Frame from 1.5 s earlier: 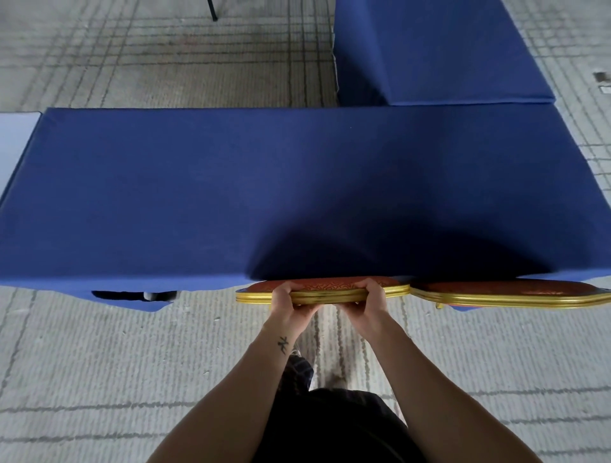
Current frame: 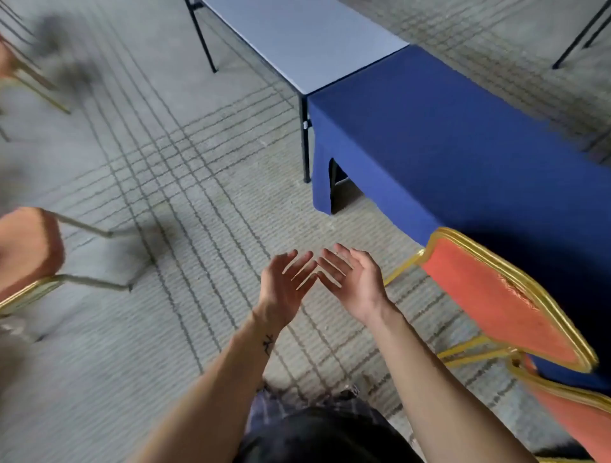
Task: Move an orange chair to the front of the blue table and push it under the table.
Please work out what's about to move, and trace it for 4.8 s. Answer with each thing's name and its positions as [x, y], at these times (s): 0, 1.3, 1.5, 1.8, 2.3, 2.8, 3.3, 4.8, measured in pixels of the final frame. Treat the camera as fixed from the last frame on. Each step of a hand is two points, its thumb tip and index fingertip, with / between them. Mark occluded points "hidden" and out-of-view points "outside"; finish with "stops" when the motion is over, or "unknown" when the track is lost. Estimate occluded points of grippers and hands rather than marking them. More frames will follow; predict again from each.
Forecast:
left hand: [292, 258]/[300, 256] outside outside outside outside outside outside outside
right hand: [350, 252]/[334, 248] outside outside outside outside outside outside outside

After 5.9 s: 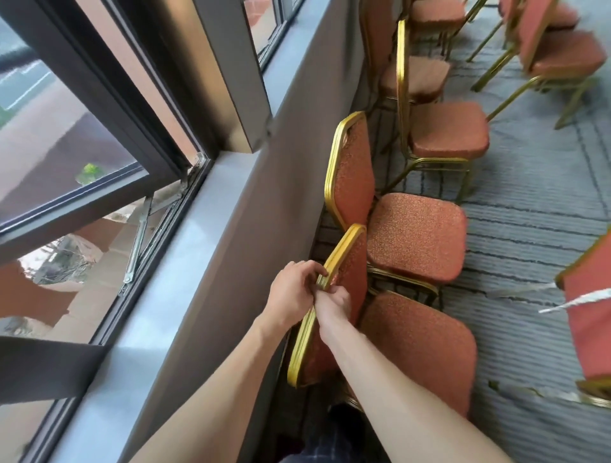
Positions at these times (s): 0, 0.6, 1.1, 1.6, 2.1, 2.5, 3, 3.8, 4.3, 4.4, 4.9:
orange chair with gold frame: [368, 325] [428, 371] [432, 386] [429, 378] [421, 383] [419, 391] [408, 386] [464, 450] outside outside outside
left hand: [306, 287]/[325, 277] [480, 321]/[506, 309] [543, 357]/[563, 343] [593, 402]/[602, 380] [572, 410]/[565, 379] [560, 416]/[547, 391] [521, 393]/[506, 374] outside outside outside unknown
right hand: [312, 285]/[319, 288] [459, 340]/[478, 336] [525, 384]/[563, 392] [588, 440]/outside [573, 441]/[597, 454] [565, 442]/outside [542, 417]/[563, 444] outside outside unknown

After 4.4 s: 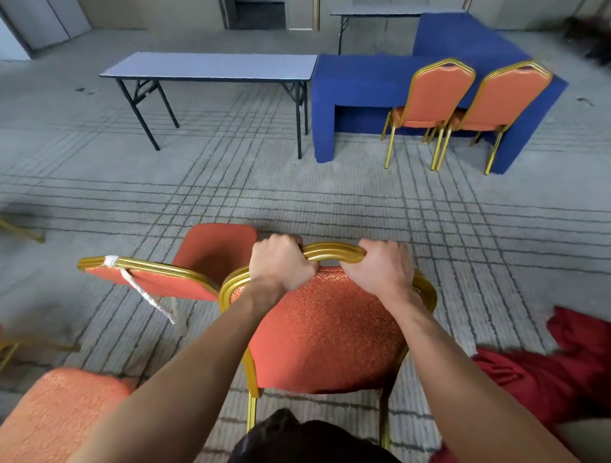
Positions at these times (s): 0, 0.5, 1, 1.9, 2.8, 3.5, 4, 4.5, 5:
orange chair with gold frame: [327, 334] [336, 238] [350, 178] [374, 100] [386, 64] [381, 50] [376, 37] [374, 62] [375, 73]
left hand: [313, 259]/[298, 262] [335, 190]/[323, 192] [351, 146]/[339, 147] [373, 82]/[364, 83] [381, 52]/[375, 51] [377, 40]/[372, 39] [370, 32]/[367, 27] [372, 64]/[367, 62] [375, 75]/[370, 74]
right hand: [340, 255]/[365, 264] [353, 190]/[370, 196] [364, 155]/[379, 149] [383, 83]/[394, 82] [391, 54]/[400, 52] [387, 40]/[394, 43] [384, 32]/[388, 32] [380, 63]/[382, 62] [382, 83]/[382, 76]

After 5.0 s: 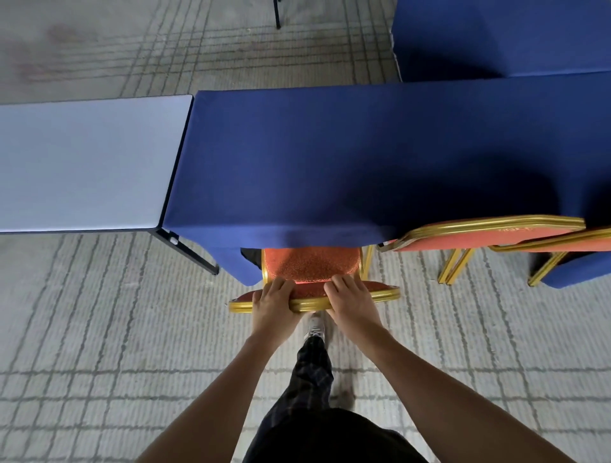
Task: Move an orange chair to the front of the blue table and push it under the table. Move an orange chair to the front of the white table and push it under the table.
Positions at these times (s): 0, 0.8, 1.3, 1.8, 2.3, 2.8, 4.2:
orange chair with gold frame: [313, 284] [314, 295] [309, 290] [302, 274] [296, 235] [296, 218] [312, 296]
left hand: [311, 305]/[296, 298] [301, 309]/[283, 284] [287, 296]/[284, 292] [289, 284]/[288, 277] [280, 241]/[282, 238] [285, 224]/[285, 222] [167, 433]/[175, 408]
right hand: [337, 317]/[334, 299] [328, 307]/[341, 277] [344, 281]/[341, 286] [325, 279]/[321, 279] [315, 237]/[315, 236] [317, 219]/[318, 218] [197, 381]/[191, 385]

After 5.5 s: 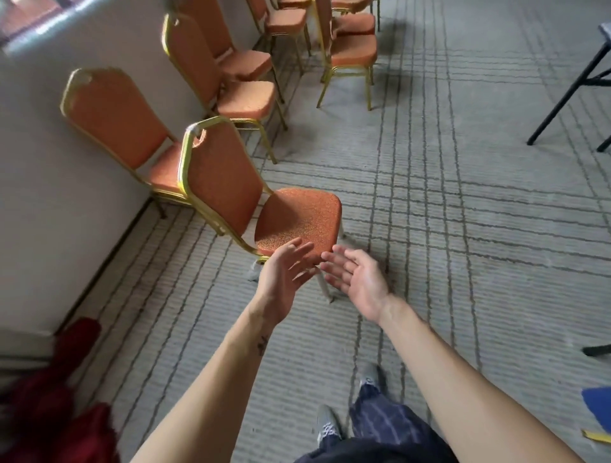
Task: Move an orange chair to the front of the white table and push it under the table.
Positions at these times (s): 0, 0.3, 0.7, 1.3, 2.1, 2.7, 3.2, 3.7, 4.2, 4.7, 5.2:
orange chair with white ribbon: [258, 205] [258, 205] [258, 205] [258, 205] [278, 224] [282, 226] [283, 231] [284, 233] [298, 232] [310, 230] [322, 232]
left hand: [295, 248]/[303, 241] [251, 222]/[260, 221] [180, 195]/[192, 192] [129, 160]/[144, 161] [167, 126]/[174, 117] [189, 136]/[208, 128] [197, 137]/[209, 133] [200, 135]/[213, 133] [219, 126]/[231, 126] [269, 112]/[274, 110] [310, 111]/[306, 104]
right hand: [345, 254]/[333, 251] [289, 213]/[277, 214] [221, 179]/[212, 185] [156, 155]/[151, 159] [182, 126]/[192, 127] [186, 126]/[197, 129] [190, 135]/[199, 143] [188, 143]/[189, 147] [210, 140]/[206, 134] [260, 131]/[252, 125] [306, 125]/[299, 124]

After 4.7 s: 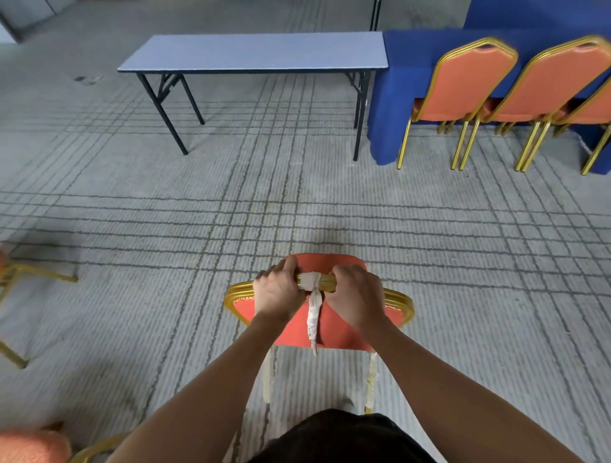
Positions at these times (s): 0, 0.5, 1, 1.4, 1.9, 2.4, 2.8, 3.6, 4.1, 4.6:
orange chair with white ribbon: [320, 313] [321, 287] [320, 247] [317, 220] [318, 185] [321, 159] [317, 136] [322, 103] [325, 91] [325, 79]
left hand: [297, 278]/[295, 270] [307, 218]/[296, 221] [306, 154]/[294, 152] [297, 126]/[287, 124] [307, 92]/[302, 91] [308, 71]/[302, 69] [305, 48]/[300, 47] [320, 22]/[317, 21] [320, 13]/[317, 12] [318, 11]/[317, 11]
right hand: [330, 291]/[340, 289] [324, 225]/[339, 224] [323, 143]/[337, 155] [319, 121]/[329, 130] [324, 86]/[334, 95] [321, 66]/[330, 66] [318, 49]/[324, 44] [329, 20]/[335, 23] [328, 13]/[333, 16] [330, 9]/[335, 11]

